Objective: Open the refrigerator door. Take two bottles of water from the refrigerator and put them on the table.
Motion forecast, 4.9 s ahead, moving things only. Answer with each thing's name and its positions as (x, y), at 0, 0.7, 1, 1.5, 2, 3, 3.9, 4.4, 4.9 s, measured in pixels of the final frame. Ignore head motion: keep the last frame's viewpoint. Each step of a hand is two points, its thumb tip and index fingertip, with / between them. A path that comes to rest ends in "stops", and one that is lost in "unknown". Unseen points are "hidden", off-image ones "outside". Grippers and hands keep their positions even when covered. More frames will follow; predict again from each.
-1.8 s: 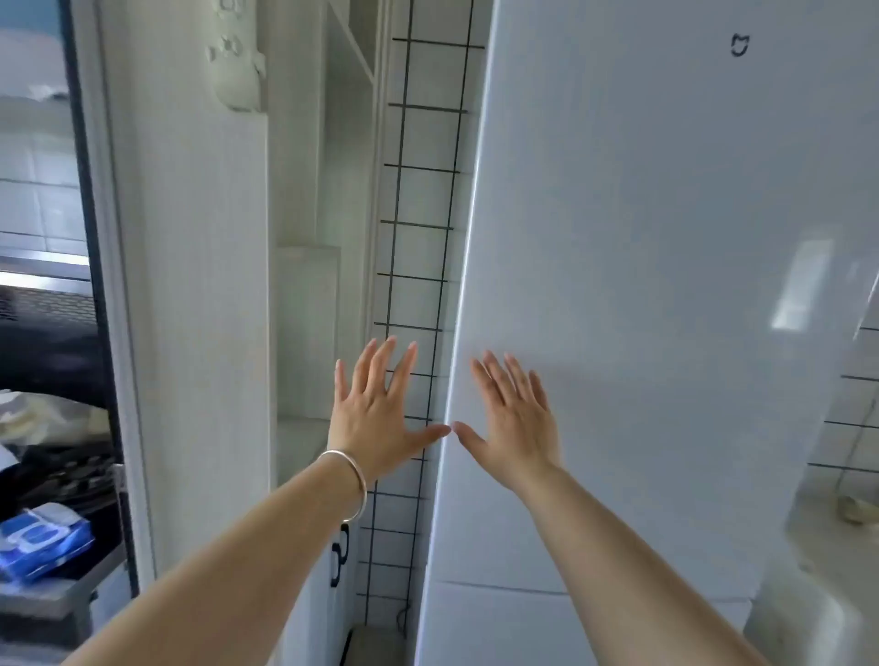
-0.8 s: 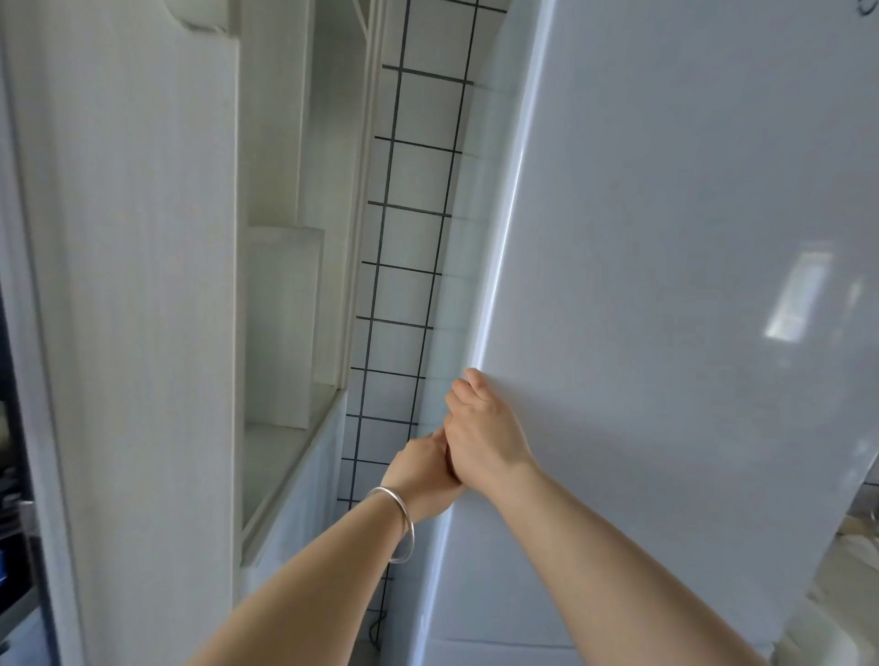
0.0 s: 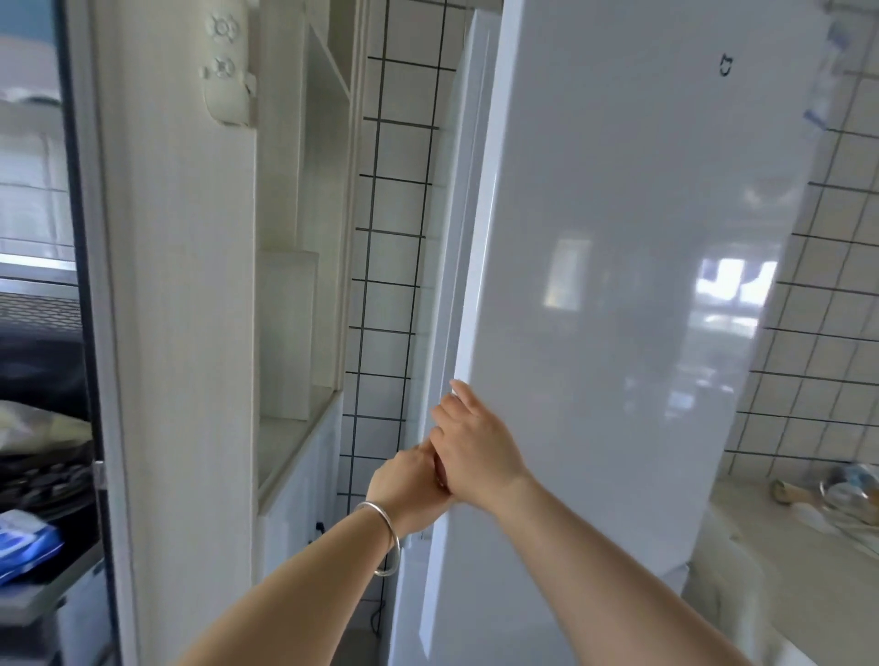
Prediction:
white refrigerator door: (611, 302) outside outside outside outside outside stops
white-capped water bottle with white label: hidden (513, 364) (513, 364) (513, 364) (513, 364) (513, 364) (481, 353) stops
blue-capped water bottle with colorful label: hidden (539, 372) (539, 372) (539, 372) (539, 372) (539, 372) (516, 358) stops
left hand: (462, 477)/(448, 462) outside outside outside outside (578, 446)/(578, 423) (499, 358)/(469, 346) (493, 357)/(483, 349) (493, 350)/(478, 347)
right hand: (449, 453)/(458, 451) outside outside outside outside (648, 442)/(645, 415) (497, 377)/(515, 356) (491, 367)/(514, 347) (493, 369)/(515, 350)

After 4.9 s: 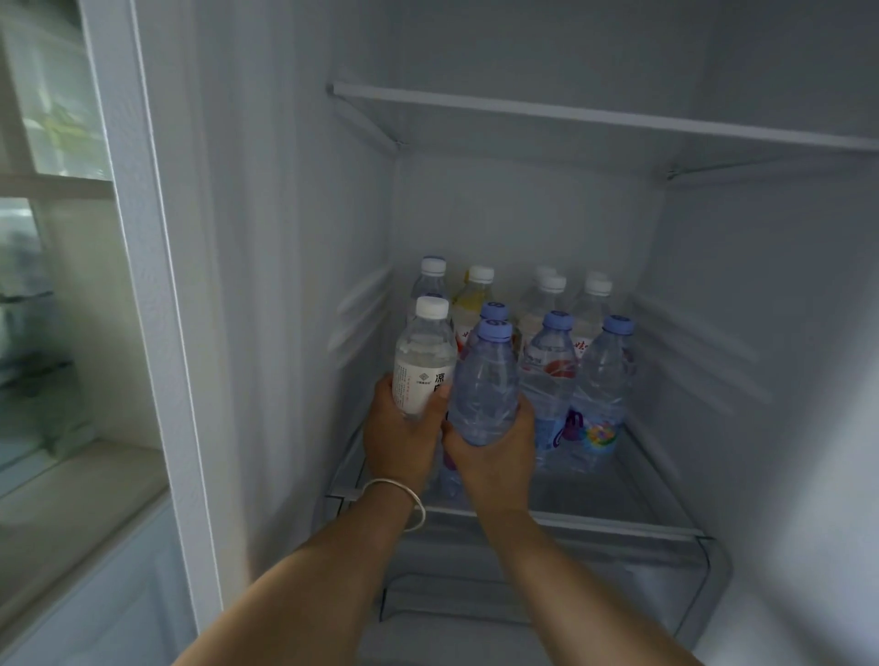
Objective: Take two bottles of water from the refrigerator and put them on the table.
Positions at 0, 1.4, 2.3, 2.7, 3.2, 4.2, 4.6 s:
white-capped water bottle with white label: (423, 384) hidden hidden hidden hidden outside outside
blue-capped water bottle with colorful label: (482, 400) hidden hidden hidden hidden outside outside

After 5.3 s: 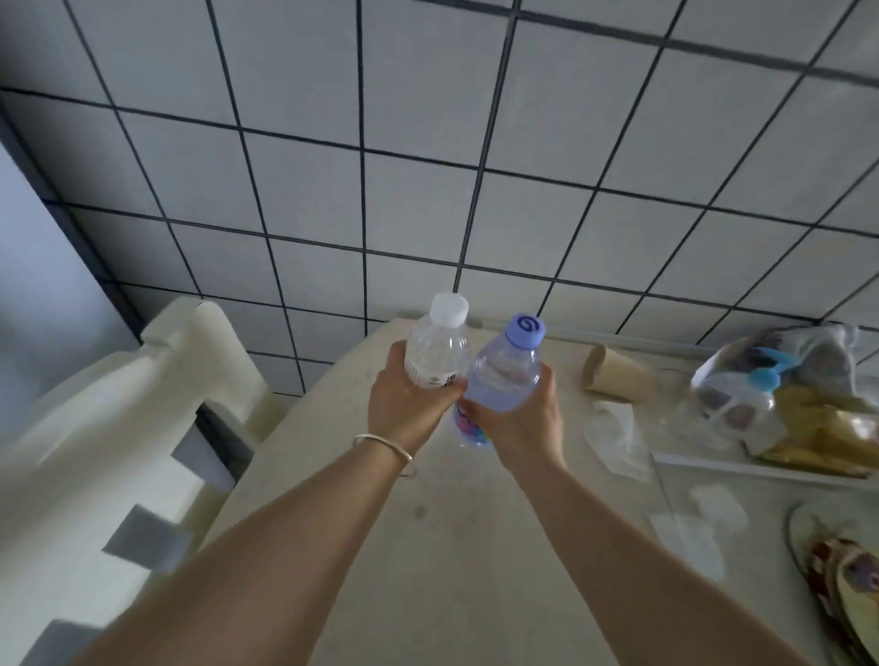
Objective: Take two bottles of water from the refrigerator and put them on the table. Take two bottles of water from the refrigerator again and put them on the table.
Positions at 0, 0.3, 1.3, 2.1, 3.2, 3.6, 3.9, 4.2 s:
blue-capped water bottle with colorful label: (499, 380) (479, 383) (474, 387) (474, 387) (474, 387) hidden hidden hidden
left hand: (464, 379)/(429, 344) (448, 387)/(423, 350) (494, 550)/(478, 483) unknown
right hand: (461, 403)/(495, 375) (446, 407)/(477, 379) (536, 599)/(571, 490) unknown

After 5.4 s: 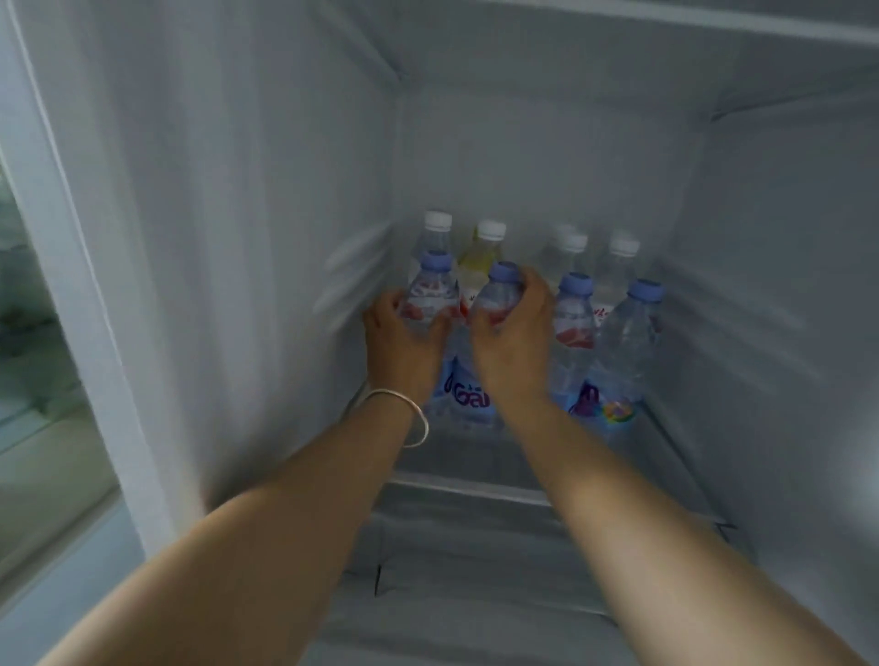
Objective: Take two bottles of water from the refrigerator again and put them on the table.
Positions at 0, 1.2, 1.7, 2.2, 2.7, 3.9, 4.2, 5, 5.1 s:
blue-capped Ganten bottle with blue label: (429, 330) (414, 407) hidden hidden hidden hidden outside outside outside
blue-capped Ganten bottle with blue label: (486, 346) (516, 473) hidden hidden hidden hidden outside outside outside
left hand: (459, 309)/(423, 308) (473, 385)/(424, 356) unknown
right hand: (476, 304)/(516, 272) (480, 424)/(525, 380) unknown

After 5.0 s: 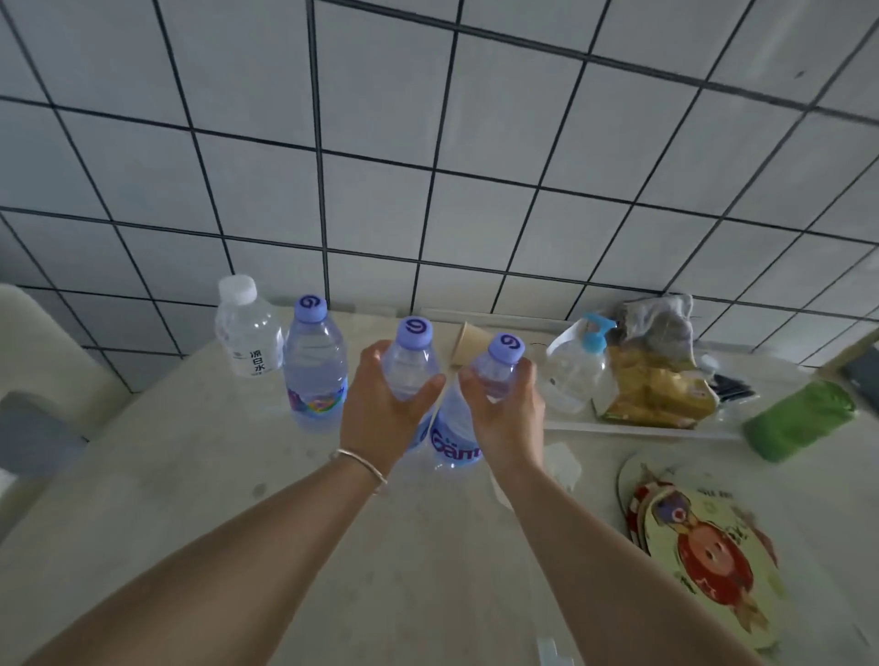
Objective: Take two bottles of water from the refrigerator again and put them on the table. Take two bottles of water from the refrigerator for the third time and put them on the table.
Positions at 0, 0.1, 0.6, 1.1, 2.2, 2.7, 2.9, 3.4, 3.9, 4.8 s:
blue-capped Ganten bottle with blue label: (409, 382) (410, 378) (401, 370) (389, 382) stops
blue-capped Ganten bottle with blue label: (477, 401) (472, 394) (456, 382) (445, 386) stops
left hand: (441, 378)/(396, 347) (439, 373)/(396, 344) (428, 361)/(388, 334) (406, 430)/(370, 401) unknown
right hand: (459, 371)/(492, 370) (453, 367)/(487, 364) (433, 364)/(468, 351) (462, 423)/(501, 385) unknown

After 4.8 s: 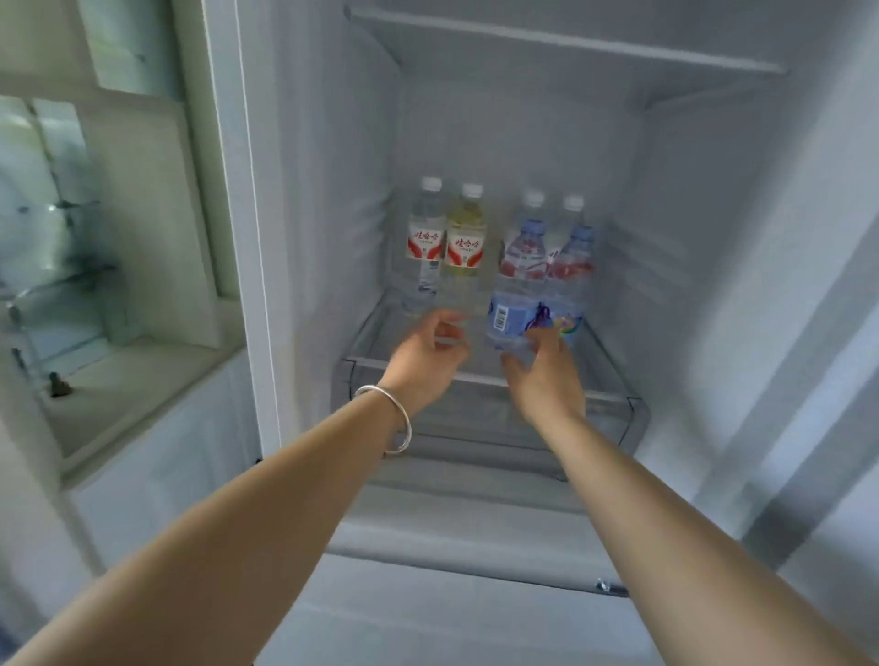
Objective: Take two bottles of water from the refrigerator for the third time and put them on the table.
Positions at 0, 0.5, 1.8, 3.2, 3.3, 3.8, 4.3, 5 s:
blue-capped Ganten bottle with blue label: (516, 284) (519, 281) outside hidden hidden outside outside (853, 518)
blue-capped water bottle with colorful label: (566, 286) (568, 286) outside hidden hidden outside outside outside
left hand: (467, 340)/(466, 316) (544, 288)/(514, 267) outside unknown
right hand: (508, 349)/(529, 332) (546, 295)/(573, 288) outside unknown

